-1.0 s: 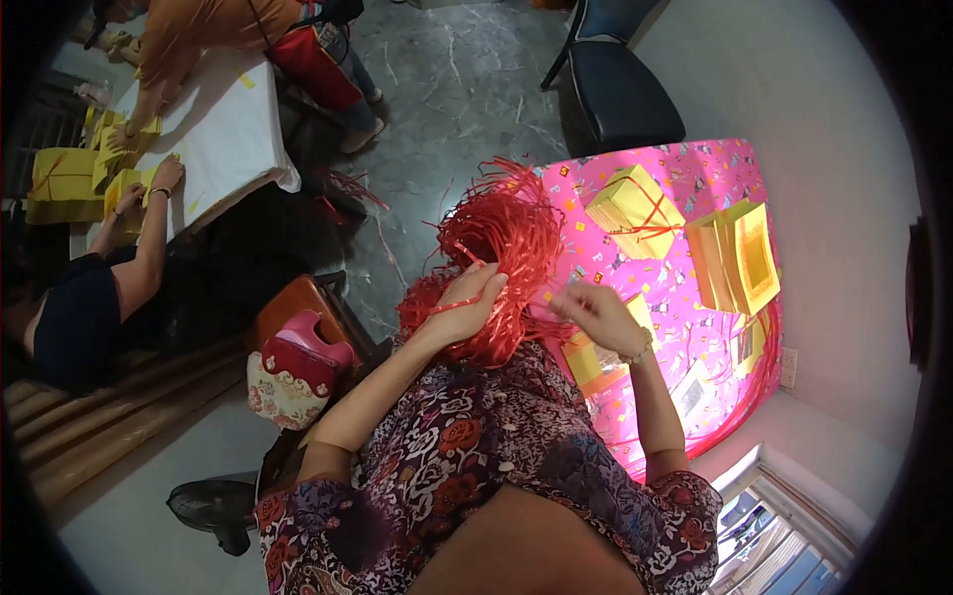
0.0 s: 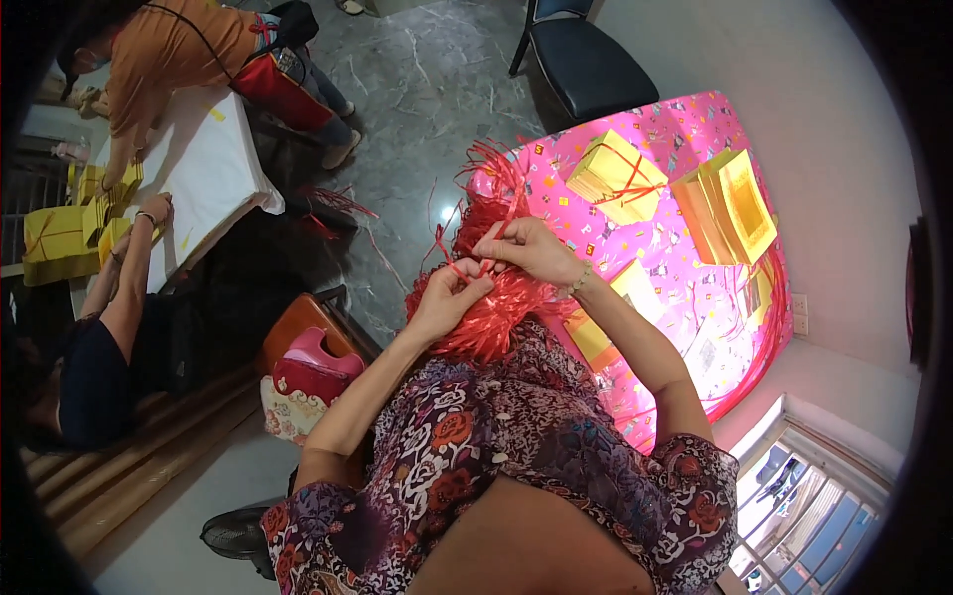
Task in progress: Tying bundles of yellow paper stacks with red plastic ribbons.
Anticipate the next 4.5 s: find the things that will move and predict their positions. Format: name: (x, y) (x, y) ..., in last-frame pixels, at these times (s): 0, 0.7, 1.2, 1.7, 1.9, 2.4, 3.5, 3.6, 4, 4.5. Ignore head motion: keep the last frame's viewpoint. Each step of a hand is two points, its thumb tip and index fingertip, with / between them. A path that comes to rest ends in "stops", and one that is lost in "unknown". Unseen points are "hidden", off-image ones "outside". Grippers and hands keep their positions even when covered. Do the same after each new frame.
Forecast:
bundle of red plastic ribbons: (491, 280) (493, 268) (491, 265) (495, 280) (503, 262) (523, 268) (518, 266) (516, 269) (505, 253) (506, 237)
left hand: (491, 281)/(486, 283) (481, 283)/(478, 281) (480, 272)/(479, 260) (451, 278)/(453, 285) (454, 249)/(462, 257) (479, 250)/(474, 258) (512, 256)/(515, 262) (509, 265)/(513, 269) (493, 237)/(497, 248) (474, 251)/(490, 257)
right hand: (484, 245)/(478, 254) (513, 301)/(495, 288) (500, 279)/(502, 269) (544, 303)/(549, 297) (549, 275)/(550, 279) (554, 295)/(589, 303) (525, 291)/(526, 268) (510, 280)/(514, 260) (522, 243)/(532, 230) (530, 253)/(526, 235)

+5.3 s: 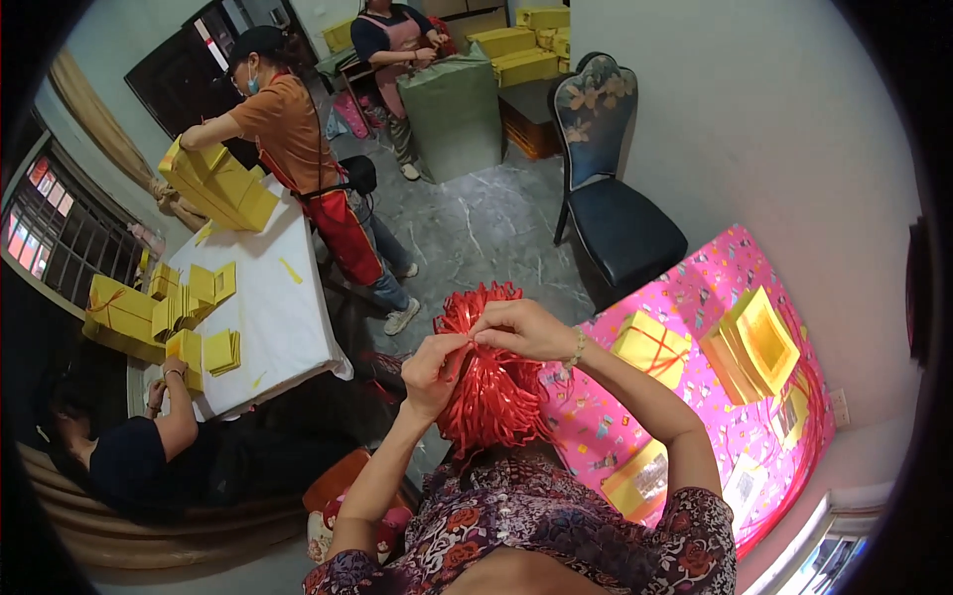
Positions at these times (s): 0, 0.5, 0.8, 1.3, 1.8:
bundle of red plastic ribbons: (488, 372) (430, 260) (420, 201) (461, 104) (479, 82)
left hand: (468, 346)/(464, 339) (420, 245)/(416, 237) (421, 190)/(418, 182) (443, 105)/(443, 99) (462, 81)/(459, 82)
right hand: (484, 339)/(478, 336) (435, 241)/(437, 237) (435, 186)/(433, 173) (482, 94)/(479, 82) (490, 75)/(489, 69)

